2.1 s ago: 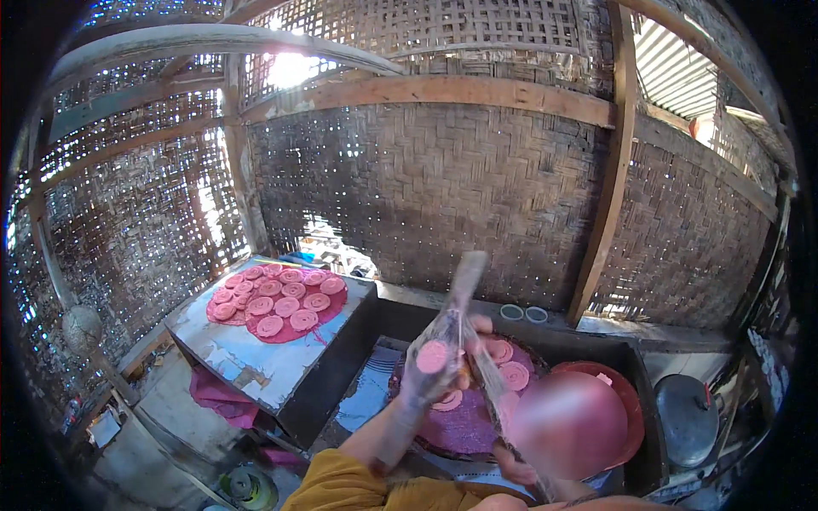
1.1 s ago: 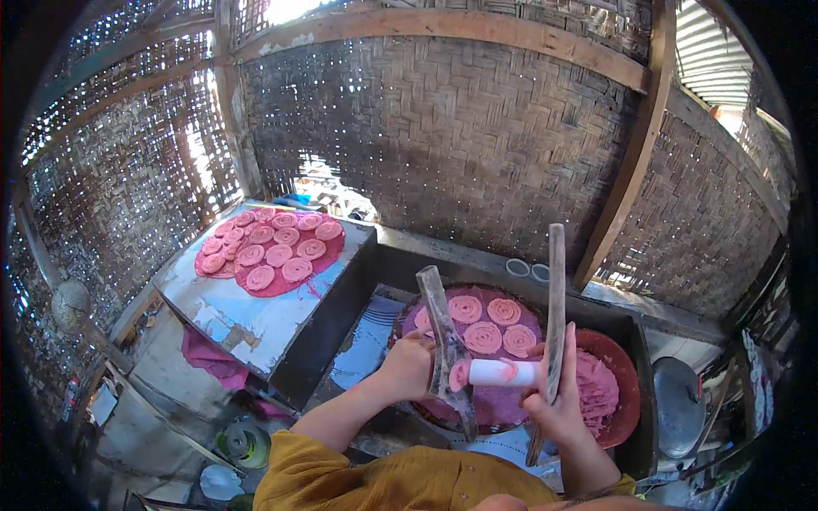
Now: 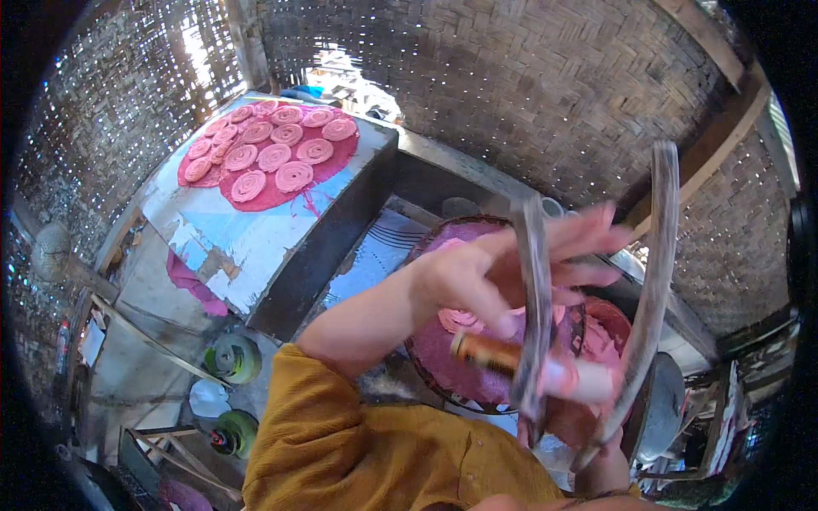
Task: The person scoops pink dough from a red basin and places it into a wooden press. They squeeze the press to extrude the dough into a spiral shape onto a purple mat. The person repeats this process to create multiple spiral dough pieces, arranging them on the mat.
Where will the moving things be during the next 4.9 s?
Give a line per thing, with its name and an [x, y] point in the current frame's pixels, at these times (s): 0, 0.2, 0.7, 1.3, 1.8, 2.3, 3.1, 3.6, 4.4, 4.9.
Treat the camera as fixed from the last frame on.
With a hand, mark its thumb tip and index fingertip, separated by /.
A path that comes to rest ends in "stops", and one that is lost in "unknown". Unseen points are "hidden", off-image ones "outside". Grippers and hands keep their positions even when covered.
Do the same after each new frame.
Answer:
wooden press half with brass barrel: [530, 360] [539, 419] [506, 356] [498, 346] [494, 353] [487, 355] [489, 324] [487, 326] [562, 337] [545, 346]
wooden press half with white plunger: [631, 370] [640, 385] [564, 345] [551, 349] [542, 362] [534, 367] [538, 345] [538, 337] [603, 360] [594, 353]
left hand: [522, 350]/[600, 213] [537, 402]/[656, 164] [511, 235]/[534, 210] [459, 211]/[499, 217] [439, 246]/[488, 246] [403, 240]/[462, 239] [425, 178]/[495, 194] [443, 319]/[453, 324] [438, 381]/[443, 373] [532, 159]/[601, 185]
right hand: [597, 435]/[558, 352] [585, 431]/[545, 373] [581, 417]/[546, 374] [585, 429]/[551, 388] [589, 444]/[540, 388] [571, 466]/[531, 403] [547, 441]/[536, 381] [539, 422]/[519, 376] [587, 425]/[568, 376] [606, 410]/[551, 373]

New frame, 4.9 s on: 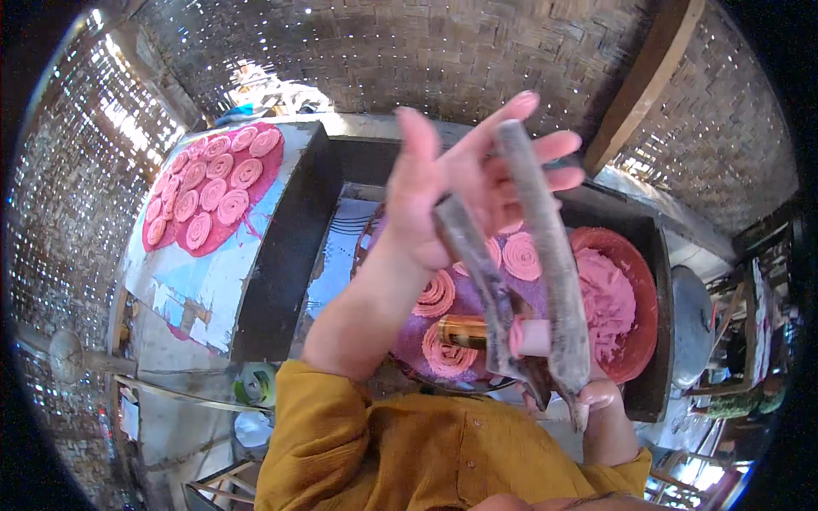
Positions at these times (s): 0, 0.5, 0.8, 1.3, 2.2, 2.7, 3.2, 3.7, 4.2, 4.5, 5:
wooden press half with brass barrel: [498, 328] [513, 293] [516, 295] [503, 288] [518, 289] [519, 315] [524, 299] [537, 276] [568, 280] [563, 314] [554, 301]
wooden press half with white plunger: [566, 326] [554, 276] [560, 280] [551, 289] [557, 276] [561, 310] [561, 299] [575, 279] [601, 280] [601, 300] [578, 286]
left hand: [396, 111]/[525, 105] [449, 152]/[487, 140] [446, 157]/[477, 140] [419, 148]/[451, 116] [403, 125]/[452, 82] [429, 164]/[476, 132] [531, 256]/[537, 261] [509, 267]/[508, 281] [487, 295]/[503, 257] [505, 110]/[576, 114] [495, 163]/[537, 154]
right hand: [605, 383]/[538, 341] [587, 315]/[553, 321] [594, 329]/[565, 324] [597, 354]/[569, 340] [607, 361]/[594, 340] [598, 390]/[588, 368] [592, 368]/[578, 348] [590, 344]/[575, 329] [623, 340]/[590, 337] [625, 343]/[582, 357] [602, 316]/[585, 338]

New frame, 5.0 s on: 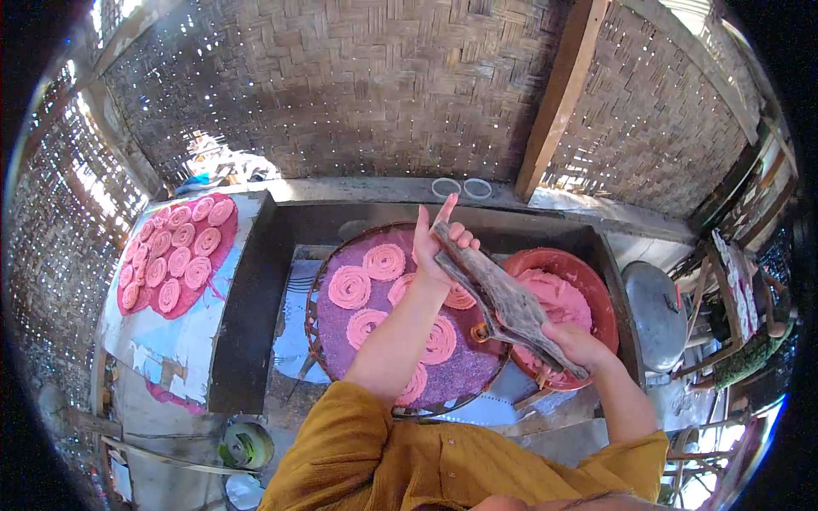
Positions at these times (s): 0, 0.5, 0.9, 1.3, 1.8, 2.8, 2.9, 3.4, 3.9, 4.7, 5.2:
wooden press half with brass barrel: [492, 322] [503, 329] [507, 333] [496, 308] [518, 328] [488, 270] [484, 268] [506, 283] [553, 321] [542, 399] [489, 432]
wooden press half with white plunger: [513, 304] [529, 314] [534, 321] [530, 301] [548, 320] [521, 284] [515, 282] [534, 282] [581, 318] [562, 401] [502, 432]
left hand: [419, 210]/[454, 194] [419, 203]/[460, 187] [415, 196]/[456, 183] [396, 164]/[444, 150] [442, 190]/[486, 187] [493, 271]/[502, 281] [485, 270]/[496, 281] [455, 307]/[448, 316] [462, 334]/[454, 332] [469, 345]/[459, 305] [303, 266]/[297, 256]
right hand: [543, 326]/[533, 350] [567, 341]/[557, 353] [572, 354]/[567, 369] [567, 336]/[565, 344] [583, 359]/[580, 372] [544, 326]/[546, 329] [537, 323]/[539, 325] [551, 330]/[543, 331] [585, 366]/[574, 374] [563, 439]/[555, 445] [514, 459]/[526, 451]

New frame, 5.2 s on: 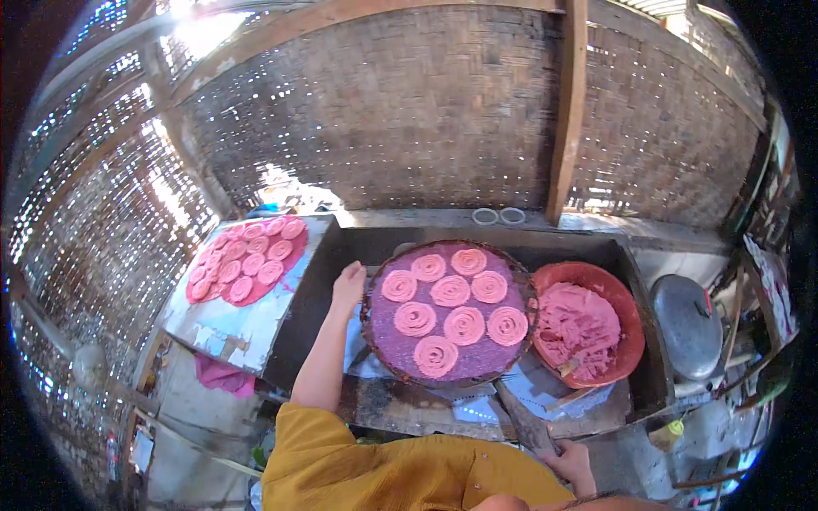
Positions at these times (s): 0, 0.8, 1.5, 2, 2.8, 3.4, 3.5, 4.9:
wooden press half with brass barrel: [518, 428] [520, 401] stops
wooden press half with white plunger: [530, 428] [508, 405] stops
purple mat with dough spirals: [449, 313] [450, 309] [461, 303] [299, 272] [220, 281] stops
left hand: [362, 270]/[357, 265] [375, 313]/[374, 294] [388, 304]/[393, 280] [229, 284]/[235, 260] [210, 375]/[210, 380] [253, 381]/[250, 385] [254, 381]/[252, 385] [227, 418]/[224, 414]
right hand: [541, 457]/[554, 453] [521, 290]/[531, 290] [520, 281]/[513, 270] [341, 234]/[335, 217] [246, 259]/[242, 247] [217, 391]/[207, 384] [221, 394]/[212, 387] [250, 349]/[257, 339]

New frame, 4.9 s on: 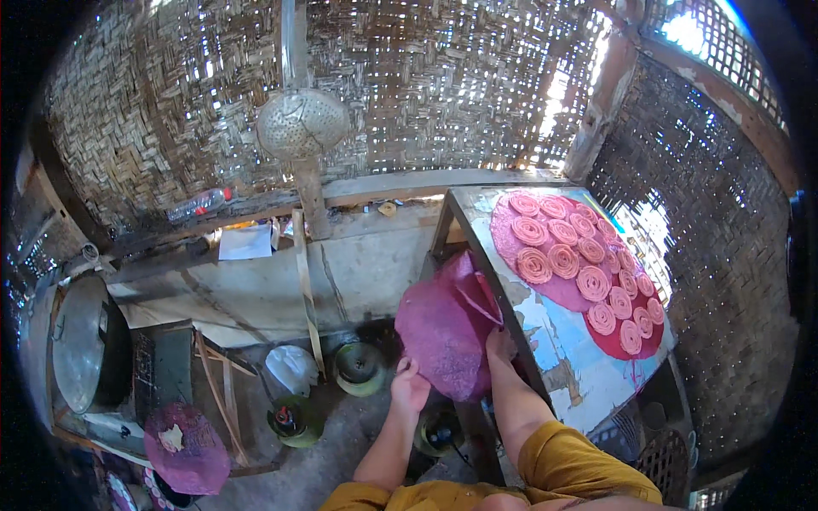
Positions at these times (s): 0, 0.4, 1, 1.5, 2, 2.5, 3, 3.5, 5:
bare purple mesh mat: [447, 332] [422, 348] [398, 335] [658, 457] [638, 488] [652, 498] [678, 497] [655, 496] [659, 493]
left hand: [412, 363]/[411, 354] [366, 371]/[373, 353] [374, 407]/[396, 341] [627, 473]/[636, 454] [603, 489]/[600, 479] [613, 486]/[611, 475] [629, 476]/[631, 462] [623, 496]/[637, 481] outside
right hand: [497, 323]/[508, 319] [470, 339]/[490, 323] [505, 366]/[487, 354] [689, 488]/[714, 465] outside unknown

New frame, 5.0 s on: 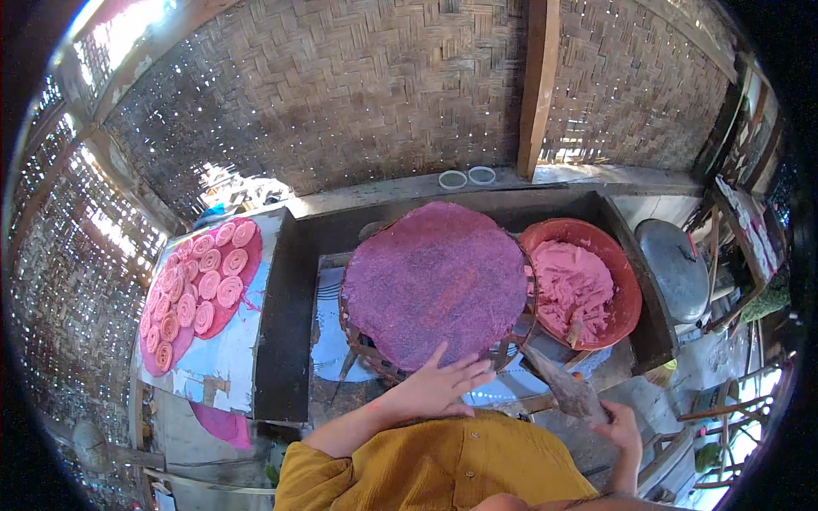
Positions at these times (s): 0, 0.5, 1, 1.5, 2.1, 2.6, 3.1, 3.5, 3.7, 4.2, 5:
wooden press half with brass barrel: [569, 381] [606, 315] [548, 310] [488, 326] [334, 309] [278, 341] [235, 365] [210, 379] [215, 388] [206, 416] [402, 338]
wooden press half with white plunger: [571, 393] [630, 322] [577, 305] [646, 360] [427, 302] [235, 322] [229, 333] [236, 350] [248, 353] [273, 398] [398, 385]
small wooden-handled spatula: [575, 332] [575, 332] hidden hidden hidden [610, 326] [592, 301] [581, 309] [579, 312] [600, 316] [506, 326]
scoop of pink dough: hidden hidden hidden hidden hidden hidden hidden hidden hidden [580, 300] [441, 349]
left hand: [469, 411]/[489, 374] [462, 351]/[471, 305] [535, 307]/[529, 295] [477, 342]/[476, 322] [285, 315]/[299, 282] [196, 359]/[198, 331] [194, 376]/[196, 346] [187, 390]/[188, 361] [186, 399]/[188, 374] [190, 420]/[177, 391] [407, 375]/[398, 333]
right hand: [591, 431]/[600, 405] [628, 404]/[620, 371] [577, 274]/[591, 234] [656, 314]/[687, 251] [553, 339]/[568, 318] [614, 325]/[613, 328] [616, 277]/[615, 277] [593, 287]/[594, 288] [594, 307]/[597, 303] [618, 319]/[614, 321] [535, 350]/[511, 320]

